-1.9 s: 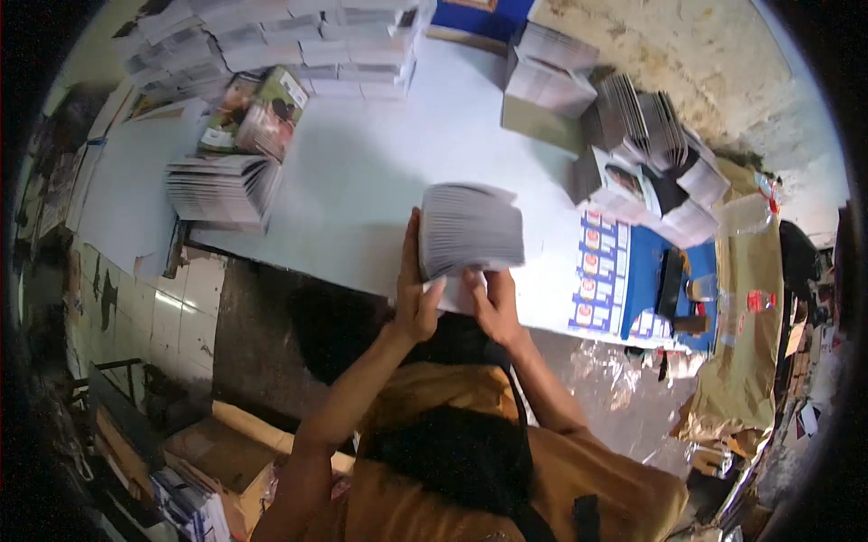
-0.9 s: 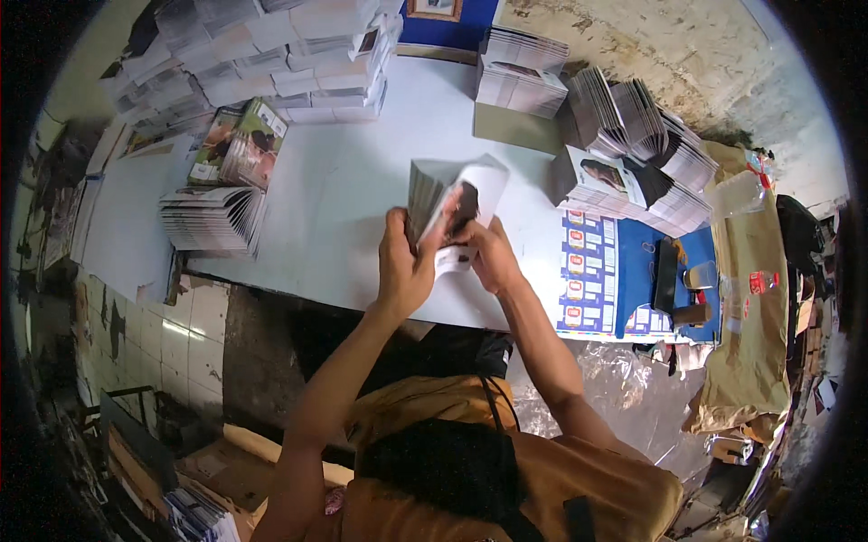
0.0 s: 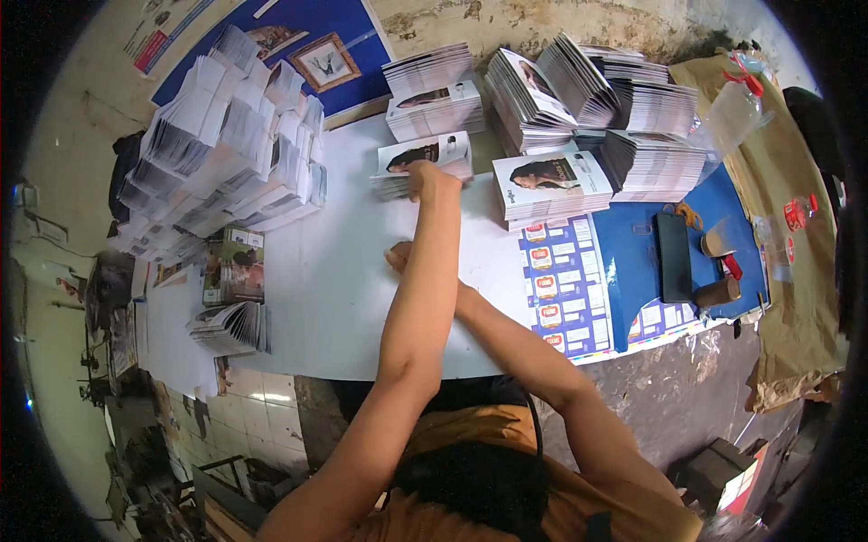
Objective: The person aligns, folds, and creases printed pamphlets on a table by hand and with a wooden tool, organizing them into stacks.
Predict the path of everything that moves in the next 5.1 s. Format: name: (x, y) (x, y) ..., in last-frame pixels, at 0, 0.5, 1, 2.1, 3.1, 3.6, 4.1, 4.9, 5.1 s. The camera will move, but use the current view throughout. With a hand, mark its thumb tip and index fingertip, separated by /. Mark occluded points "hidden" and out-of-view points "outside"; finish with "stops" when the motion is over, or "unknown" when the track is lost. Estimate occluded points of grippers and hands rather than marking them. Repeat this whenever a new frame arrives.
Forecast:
thick stack of folded pamphlets: (423, 163) (447, 146) stops
bundle of half-folded pamphlets with headphone picture: (243, 264) (243, 264) (243, 264) (236, 270) (365, 264) (374, 350) (416, 359) (339, 293) (317, 298)
left hand: (392, 153)/(420, 160) (443, 126)/(444, 142) (426, 122)/(443, 135) (226, 266)/(209, 260) (352, 308)/(336, 296) (339, 384)/(329, 368) (344, 354)/(353, 351) (318, 312)/(304, 295) (296, 297)/(294, 268)
right hand: (388, 259)/(394, 260) (389, 259)/(402, 264) (392, 266)/(395, 262) (385, 256)/(394, 246) (359, 300)/(363, 289) (568, 257)/(569, 245) (471, 298)/(425, 337) (426, 313)/(429, 296) (412, 316)/(422, 283)

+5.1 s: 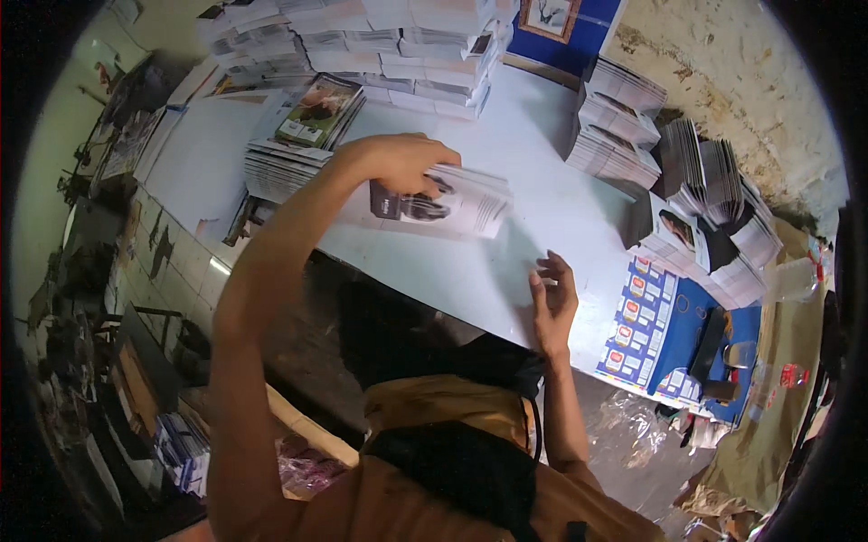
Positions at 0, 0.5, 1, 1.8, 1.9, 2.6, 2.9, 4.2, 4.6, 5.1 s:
bundle of half-folded pamphlets with headphone picture: (441, 201) (420, 147) (434, 158) (423, 154) (426, 154) (439, 157) (431, 179) (431, 156) stops
single printed pamphlet: hidden hidden hidden hidden hidden hidden hidden (413, 233) (460, 276) (494, 296)
left hand: (441, 185)/(454, 158) (432, 83)/(452, 24) (320, 319)/(315, 280) (392, 216)/(395, 204) (395, 191)/(401, 186) (417, 180)/(396, 163) (423, 183)/(379, 145) (404, 232)/(419, 222) (422, 258)/(479, 250) (480, 321)/(496, 256)
right hand: (530, 273)/(549, 251) (449, 162)/(447, 163) (465, 169)/(505, 151) (416, 179)/(428, 161) (417, 139)/(449, 134) (446, 153)/(450, 139) (439, 188)/(447, 153) (435, 250)/(440, 256) (451, 308)/(472, 291) (559, 282)/(542, 283)

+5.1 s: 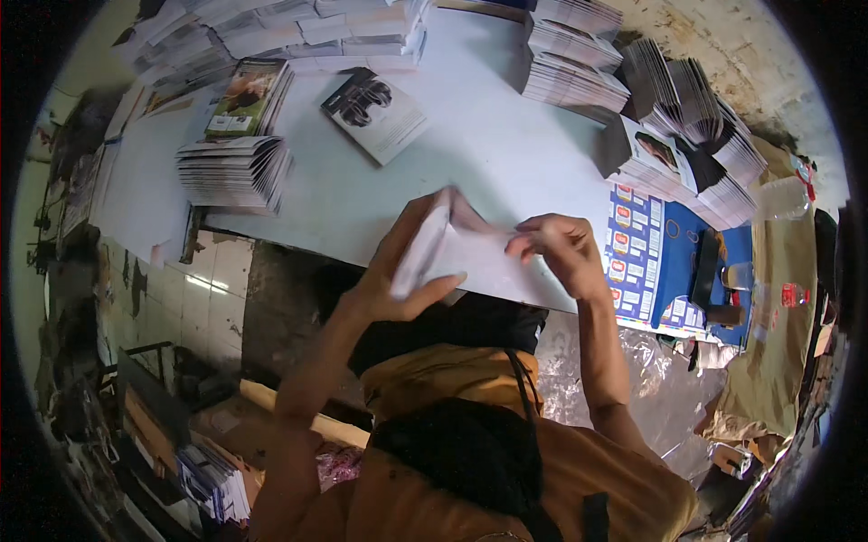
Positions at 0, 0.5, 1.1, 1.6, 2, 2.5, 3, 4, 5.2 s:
single printed pamphlet: (468, 255) (519, 238) (494, 220) (483, 229) (483, 229) (483, 229) (483, 229) (481, 228) (471, 228)
left hand: (458, 286)/(462, 210) (510, 306)/(522, 236) (486, 234)/(461, 187) (460, 240)/(452, 202) (457, 240)/(450, 203) unknown
right hand: (539, 226)/(520, 230) (575, 232)/(577, 212) (520, 229)/(545, 190) (485, 238)/(501, 196) (476, 237)/(495, 195) unknown

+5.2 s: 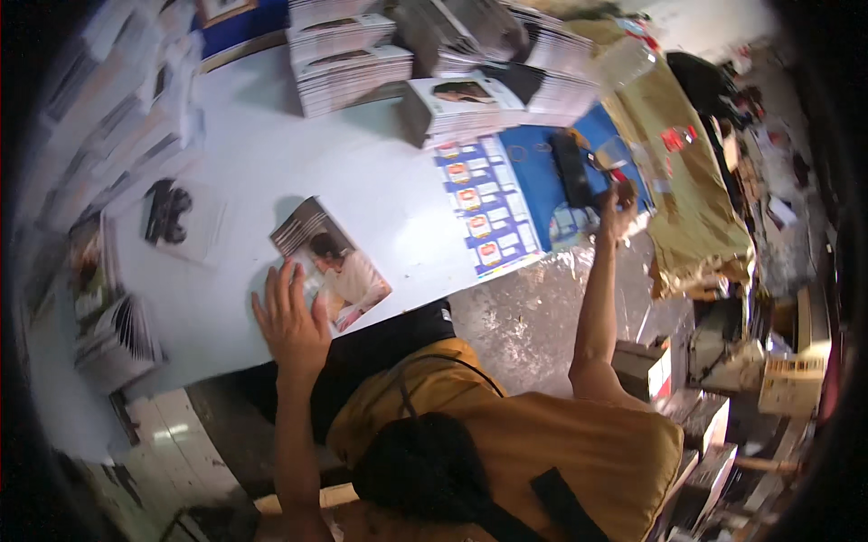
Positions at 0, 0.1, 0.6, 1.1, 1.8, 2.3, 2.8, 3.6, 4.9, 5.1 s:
fanned stack of folded pamphlets: (118, 346) (118, 346) (118, 346) (118, 346) (118, 346) (118, 346) (118, 346) (131, 333) (136, 324) (183, 309)
single printed pamphlet: (330, 263) (333, 260) (337, 262) (332, 262) (395, 201) (383, 213) stops
wooden creasing tool: (617, 196) (623, 198) (329, 240) (399, 298) (523, 192) (522, 191) (524, 191) (533, 196) (525, 196) (519, 194)
left hand: (319, 293)/(296, 264) (322, 291)/(300, 262) (324, 291)/(303, 261) (323, 294)/(302, 259) (367, 213)/(382, 188) (213, 219)/(193, 196) unknown
right hand: (611, 180)/(631, 188) (622, 182)/(630, 191) (363, 232)/(332, 211) (426, 297)/(394, 282) (519, 190)/(527, 177) (522, 190)/(528, 177) (518, 191)/(530, 179) (522, 198)/(533, 185) (517, 192)/(527, 179) (513, 193)/(522, 178)

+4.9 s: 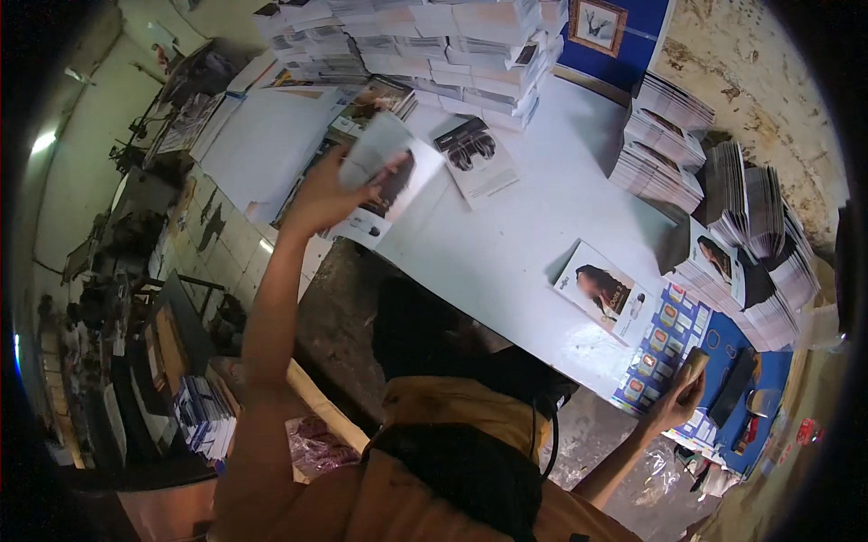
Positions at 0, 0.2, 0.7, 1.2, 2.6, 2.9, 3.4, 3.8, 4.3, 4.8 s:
fanned stack of folded pamphlets: (384, 176) (418, 205) (409, 215) (574, 81) (573, 70) (582, 82) (593, 36) (646, 62) (664, 128) (671, 123)
wooden creasing tool: (692, 370) (690, 367) (684, 365) (678, 366) (670, 375) (672, 378) (671, 369) stops
left hand: (374, 179)/(349, 146) (412, 237)/(388, 162) (406, 216)/(386, 182) (573, 66)/(573, 71) (597, 97)/(571, 66) (596, 75)/(568, 86) (594, 34)/(566, 41) (641, 41)/(632, 47) (664, 116)/(647, 150) (675, 87)/(659, 117)
right hand: (689, 367)/(702, 364) (686, 365)/(700, 361) (684, 361)/(698, 357) (678, 365)/(692, 363) (672, 373)/(688, 371) (675, 372)/(689, 370) (674, 364)/(689, 361) stops

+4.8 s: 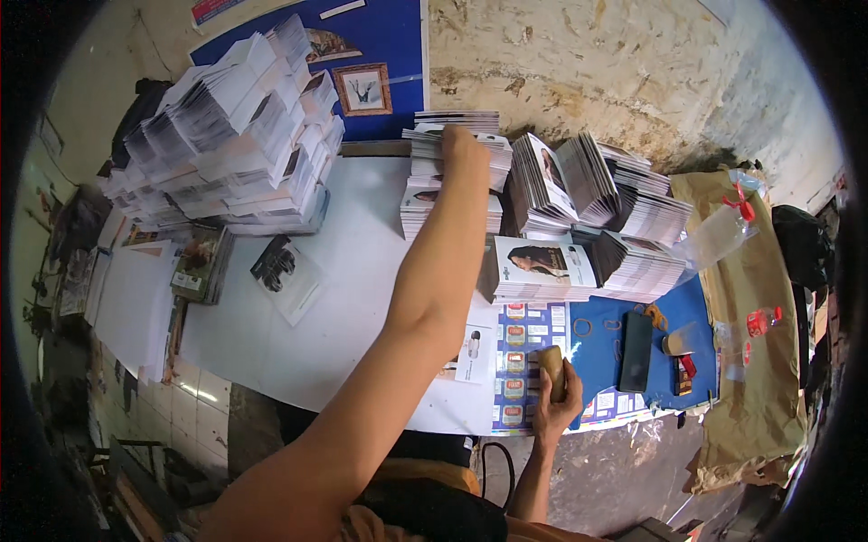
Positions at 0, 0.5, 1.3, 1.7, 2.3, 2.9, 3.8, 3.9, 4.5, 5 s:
single printed pamphlet: (461, 352) (461, 352) (461, 352) (461, 352) (461, 352) (434, 337) (227, 359) (215, 357) stops
wooden creasing tool: (552, 369) (553, 366) (592, 383) (605, 369) (569, 386) stops
left hand: (452, 114)/(451, 150) (459, 107)/(472, 143) (295, 268)/(299, 248) (317, 481)/(330, 472) (253, 444)/(252, 426) (335, 423)/(335, 404) (241, 346)/(225, 329) (275, 353)/(263, 332) (268, 323)/(254, 304) (262, 357)/(262, 343)
right hand: (547, 371)/(566, 357) (548, 368)/(568, 356) (580, 380)/(615, 373) (580, 363)/(617, 355) (498, 368)/(517, 344) (444, 361)/(419, 332) (300, 263)/(327, 244) (300, 256)/(329, 240) (287, 295)/(293, 242) (315, 328)/(301, 314)

